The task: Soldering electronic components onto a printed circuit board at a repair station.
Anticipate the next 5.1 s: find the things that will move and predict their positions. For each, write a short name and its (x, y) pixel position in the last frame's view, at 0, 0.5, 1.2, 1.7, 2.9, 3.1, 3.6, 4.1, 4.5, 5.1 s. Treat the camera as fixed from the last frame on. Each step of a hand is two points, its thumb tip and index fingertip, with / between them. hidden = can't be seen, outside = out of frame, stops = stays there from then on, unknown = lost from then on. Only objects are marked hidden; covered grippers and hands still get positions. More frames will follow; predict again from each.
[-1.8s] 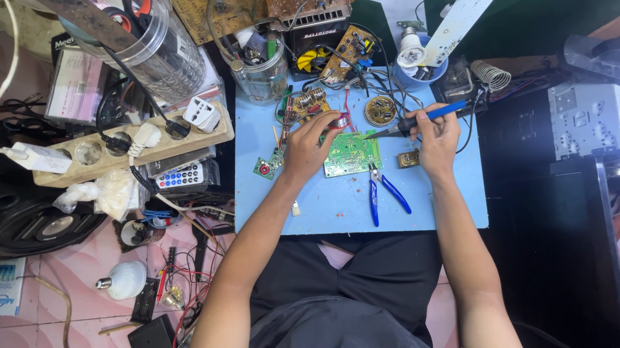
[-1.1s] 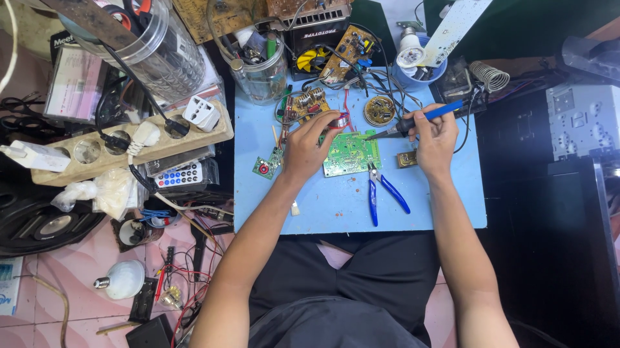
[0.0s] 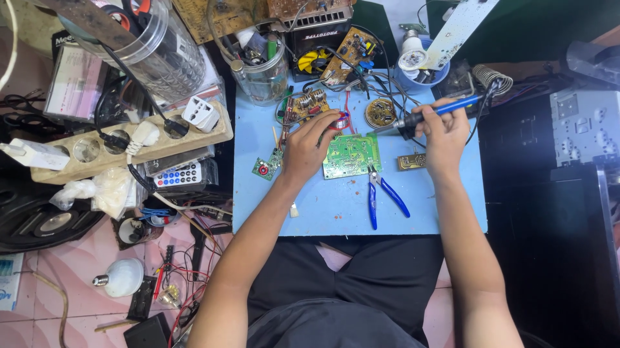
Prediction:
red spool of solder wire: (342, 122) (352, 135) (333, 109) (326, 109) (333, 113) (332, 112) (333, 114) (331, 113) (335, 118) (335, 119)
left hand: (338, 127)/(340, 116) (351, 140)/(354, 128) (330, 120)/(327, 98) (319, 114)/(324, 100) (330, 124)/(324, 121) (329, 120)/(324, 109) (325, 119)/(328, 110) (323, 121)/(323, 118) (330, 123)/(328, 122) (332, 126)/(324, 126)

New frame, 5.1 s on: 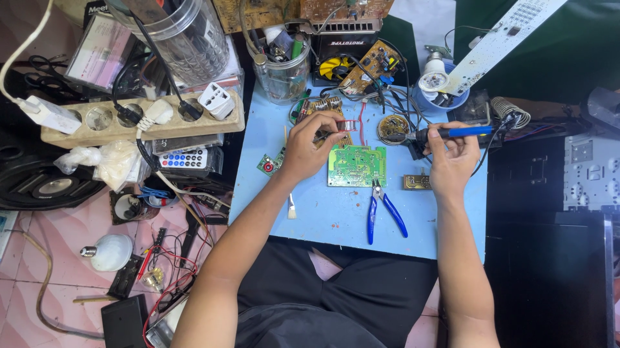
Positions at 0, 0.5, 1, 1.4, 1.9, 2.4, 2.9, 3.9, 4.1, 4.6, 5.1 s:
red spool of solder wire: (347, 126) (338, 122) (342, 127) (347, 130) (344, 128) (341, 134) (333, 131) (343, 142) (345, 143) (344, 140) (349, 148)
left hand: (343, 132)/(335, 132) (335, 126)/(327, 126) (336, 128)/(332, 133) (341, 136)/(335, 133) (334, 130)/(333, 135) (333, 125)/(336, 128) (336, 127)/(340, 130) (352, 145)/(354, 131) (352, 144)/(358, 138) (351, 145)/(359, 147) (354, 150)/(358, 142)

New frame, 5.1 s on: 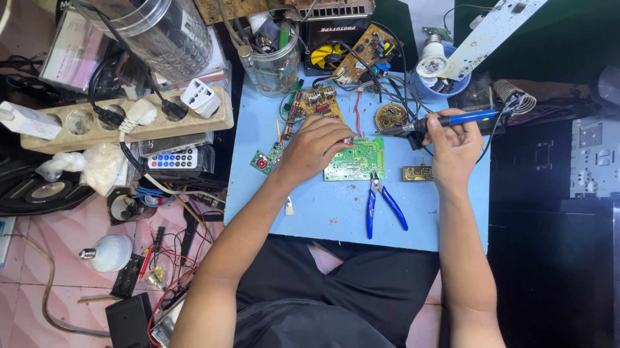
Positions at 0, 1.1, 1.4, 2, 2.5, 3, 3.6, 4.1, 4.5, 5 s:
blue-handled soldering iron: (437, 123) (431, 125) (430, 126) (430, 126) (427, 127) stops
right hand: (431, 118)/(439, 114) (429, 117)/(434, 116) (427, 117)/(434, 116) (425, 117)/(432, 116) (422, 118)/(429, 116) stops

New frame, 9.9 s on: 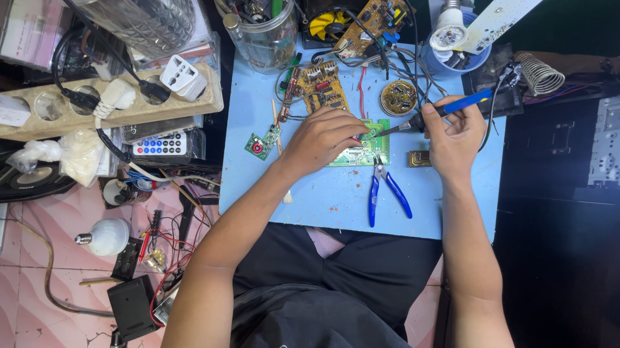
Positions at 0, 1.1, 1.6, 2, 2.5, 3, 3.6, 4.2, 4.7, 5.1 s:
blue-handled soldering iron: (433, 113) (437, 113) (437, 112) (436, 112) (436, 112) (436, 113) (436, 112) (436, 113) (446, 112) (438, 112)
right hand: (429, 105)/(435, 103) (434, 101)/(439, 101) (433, 101)/(439, 101) (432, 102)/(437, 101) (432, 101)/(437, 101) (432, 102)/(437, 101) (433, 101)/(439, 101) (433, 102)/(439, 101) (441, 101)/(446, 102) (434, 102)/(439, 102)

